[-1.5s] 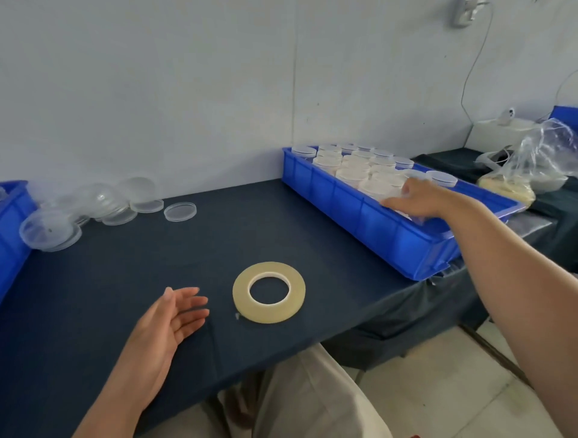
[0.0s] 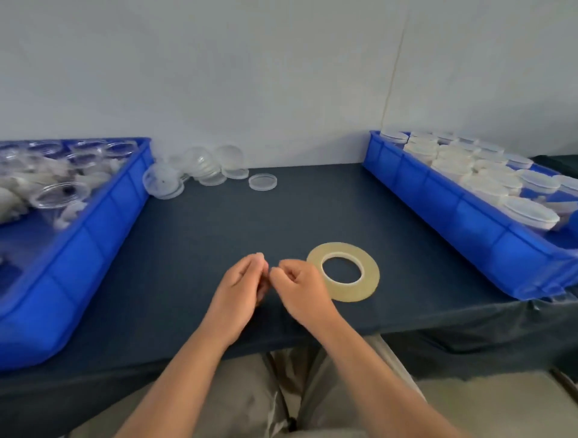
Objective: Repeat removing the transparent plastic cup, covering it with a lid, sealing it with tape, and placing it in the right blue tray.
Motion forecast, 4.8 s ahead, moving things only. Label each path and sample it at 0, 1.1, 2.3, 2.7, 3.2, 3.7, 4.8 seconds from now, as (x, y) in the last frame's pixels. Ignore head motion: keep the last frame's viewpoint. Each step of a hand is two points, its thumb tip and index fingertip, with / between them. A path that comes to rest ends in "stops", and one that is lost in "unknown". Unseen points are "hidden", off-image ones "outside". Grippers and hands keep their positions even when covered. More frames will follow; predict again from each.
clear plastic cup of tea bags: (63, 206) (65, 206) (264, 260) (264, 248) (263, 252) (261, 258) (267, 265)
translucent round plastic lid: (263, 182) (263, 182) (263, 182) (265, 180) (247, 222) (203, 259) (267, 237)
left hand: (260, 257)/(260, 284) (59, 216)/(62, 222) (228, 190)/(244, 198) (264, 193)/(269, 197) (263, 228)/(249, 211) (189, 230)/(208, 232) (290, 258)/(293, 220)
right hand: (273, 274)/(293, 287) (264, 279)/(288, 298) (242, 291)/(276, 241) (240, 297)/(275, 236) (241, 293)/(270, 239) (240, 293)/(271, 241) (239, 286)/(267, 241)

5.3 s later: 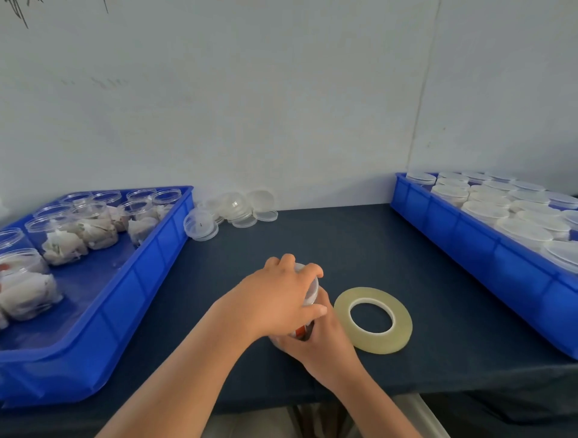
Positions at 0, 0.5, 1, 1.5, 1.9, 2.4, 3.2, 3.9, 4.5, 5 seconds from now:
clear plastic cup of tea bags: (298, 318) (300, 321) (298, 319) (298, 313) (293, 322) (294, 322) (299, 312) (296, 314) (294, 317) (291, 329)
translucent round plastic lid: (303, 284) (306, 284) (300, 291) (303, 283) (296, 293) (303, 298) (304, 287) (298, 291) (293, 292) (293, 291)
left hand: (322, 301)/(320, 271) (327, 287)/(304, 272) (319, 310)/(324, 292) (333, 292)/(300, 263) (319, 317)/(323, 302) (311, 312)/(316, 301) (328, 289)/(311, 280) (320, 293)/(302, 270) (315, 301)/(306, 270) (331, 321)/(311, 266)
right hand: (267, 331)/(296, 282) (270, 332)/(293, 293) (268, 335)/(299, 281) (272, 332)/(288, 295) (271, 341)/(295, 286) (271, 340)/(292, 290) (271, 336)/(288, 298) (268, 341)/(288, 302) (267, 350)/(300, 281) (349, 341)/(367, 342)

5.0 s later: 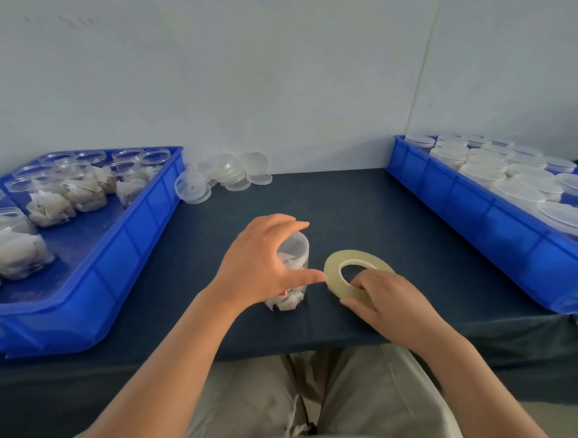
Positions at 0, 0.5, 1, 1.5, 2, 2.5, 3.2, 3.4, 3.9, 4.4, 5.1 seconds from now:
roll of yellowish tape: (358, 274) (357, 241) (346, 252) (325, 264) (331, 274) (341, 273) (350, 280) (350, 281) (354, 281) (358, 276) (352, 278)
clear plastic cup of tea bags: (286, 282) (282, 268) (282, 268) (282, 268) (282, 268) (291, 279) (302, 283) (302, 284) (296, 293) (292, 301) (298, 302)
translucent round plastic lid: (288, 247) (280, 244) (280, 244) (280, 244) (280, 244) (289, 247) (304, 253) (305, 253) (298, 251) (299, 259) (307, 261)
left hand: (326, 275)/(306, 224) (338, 254)/(330, 234) (315, 248)/(324, 257) (305, 261)/(303, 267) (309, 272)/(301, 281) (303, 278)/(266, 245) (333, 282)/(289, 232) (329, 272)/(289, 233) (303, 260)/(285, 236) (292, 258)/(291, 246) (278, 254)/(285, 234)
right hand: (342, 295)/(359, 297) (356, 263)/(364, 273) (339, 272)/(346, 257) (337, 282)/(313, 269) (327, 279)/(318, 281) (332, 272)/(328, 273) (339, 273)/(332, 277) (334, 272)/(327, 271) (337, 271)/(328, 271) (346, 270)/(333, 258) (337, 273)/(324, 252)

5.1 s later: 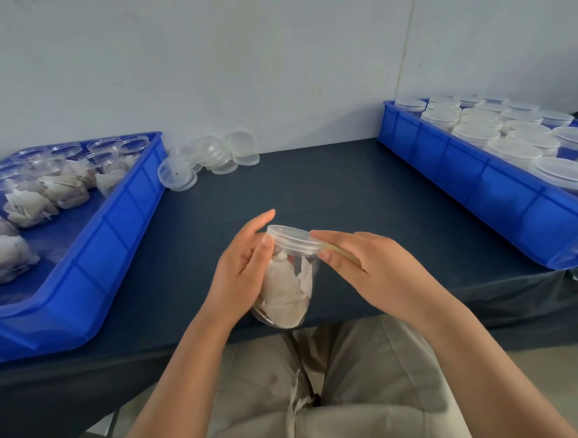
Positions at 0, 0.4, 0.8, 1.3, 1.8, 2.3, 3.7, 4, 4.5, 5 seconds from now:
roll of yellowish tape: (341, 253) (327, 264) (327, 249) (336, 255) (324, 258) (337, 244) (324, 252) (329, 256) (325, 261) (331, 247)
clear plastic cup of tea bags: (286, 282) (275, 282) (268, 278) (282, 274) (275, 268) (275, 270) (269, 278) (273, 276) (277, 266) (272, 272)
translucent round plastic lid: (294, 239) (279, 239) (275, 238) (293, 237) (279, 232) (285, 235) (276, 241) (285, 239) (283, 236) (277, 235)
left hand: (264, 235)/(272, 213) (290, 247)/(263, 211) (272, 242)/(266, 228) (271, 237)/(272, 212) (291, 242)/(269, 214) (271, 221)/(290, 218) (270, 234)/(279, 225) (271, 225)/(285, 226) (311, 258)/(270, 211) (278, 236)/(273, 213)
right hand: (327, 249)/(313, 228) (315, 269)/(313, 230) (325, 254)/(317, 239) (321, 256)/(310, 222) (309, 268)/(306, 230) (331, 254)/(322, 222) (315, 261)/(308, 224) (313, 259)/(305, 227) (308, 264)/(304, 229) (321, 258)/(315, 223)

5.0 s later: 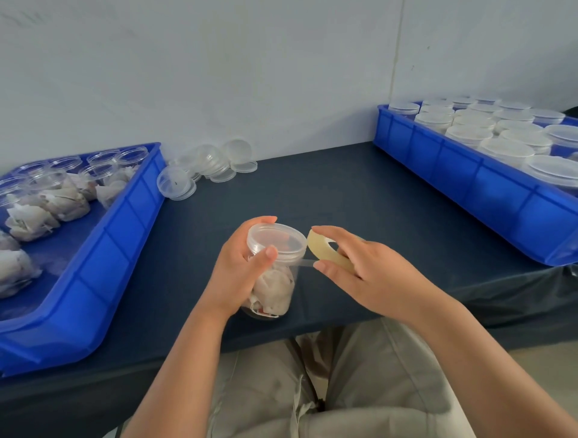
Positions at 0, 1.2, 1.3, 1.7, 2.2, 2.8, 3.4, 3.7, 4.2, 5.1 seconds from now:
roll of yellowish tape: (330, 251) (317, 257) (322, 253) (344, 249) (366, 232) (417, 208) (367, 246) stops
clear plastic cup of tea bags: (272, 278) (274, 288) (274, 288) (294, 288) (277, 285) (262, 280) (285, 277) (298, 276) stops
translucent round plastic lid: (276, 241) (271, 248) (273, 249) (299, 254) (277, 246) (255, 246) (278, 245) (293, 245) stops
left hand: (277, 242)/(272, 220) (296, 273)/(265, 235) (297, 272)/(267, 237) (331, 276)/(290, 238) (296, 268)/(273, 236) (271, 265)/(251, 234) (299, 268)/(272, 234) (315, 262)/(290, 230) (307, 267)/(285, 215) (303, 263)/(293, 228)
right hand: (320, 262)/(313, 228) (317, 273)/(307, 281) (319, 270)/(308, 276) (333, 256)/(336, 270) (346, 249)/(346, 260) (391, 223)/(376, 214) (331, 266)/(338, 254) (308, 261)/(305, 227) (318, 253)/(304, 231) (314, 256)/(303, 241)

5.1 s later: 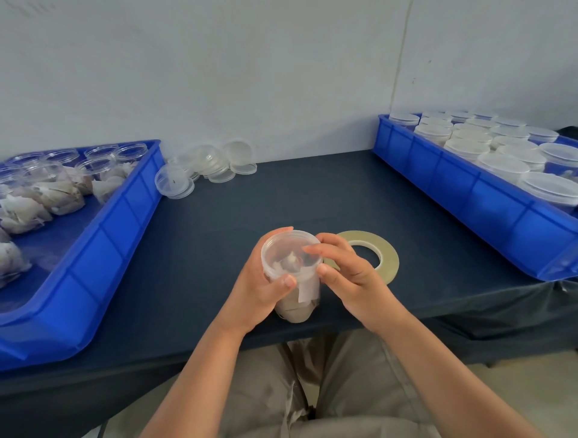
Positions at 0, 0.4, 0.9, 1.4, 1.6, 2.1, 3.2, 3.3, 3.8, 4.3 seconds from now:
clear plastic cup of tea bags: (294, 284) (296, 281) (332, 253) outside outside (553, 188) (573, 190) (573, 190) hidden hidden
translucent round plastic lid: (292, 254) (294, 250) (340, 223) outside outside (559, 174) outside outside hidden hidden
left hand: (302, 268)/(292, 232) (286, 251)/(292, 229) (266, 236)/(292, 230) (258, 240)/(292, 245) (258, 240)/(292, 247) (260, 235)/(293, 248) (286, 255)/(304, 264) (290, 256)/(298, 275) (169, 194)/(146, 224) (106, 180)/(97, 166)
right hand: (312, 262)/(302, 246) (298, 289)/(301, 251) (315, 267)/(328, 205) (562, 131)/outside outside (531, 204)/(542, 166) (320, 245)/(342, 255) (307, 258)/(327, 273) (299, 271)/(318, 287) (296, 265)/(320, 285)

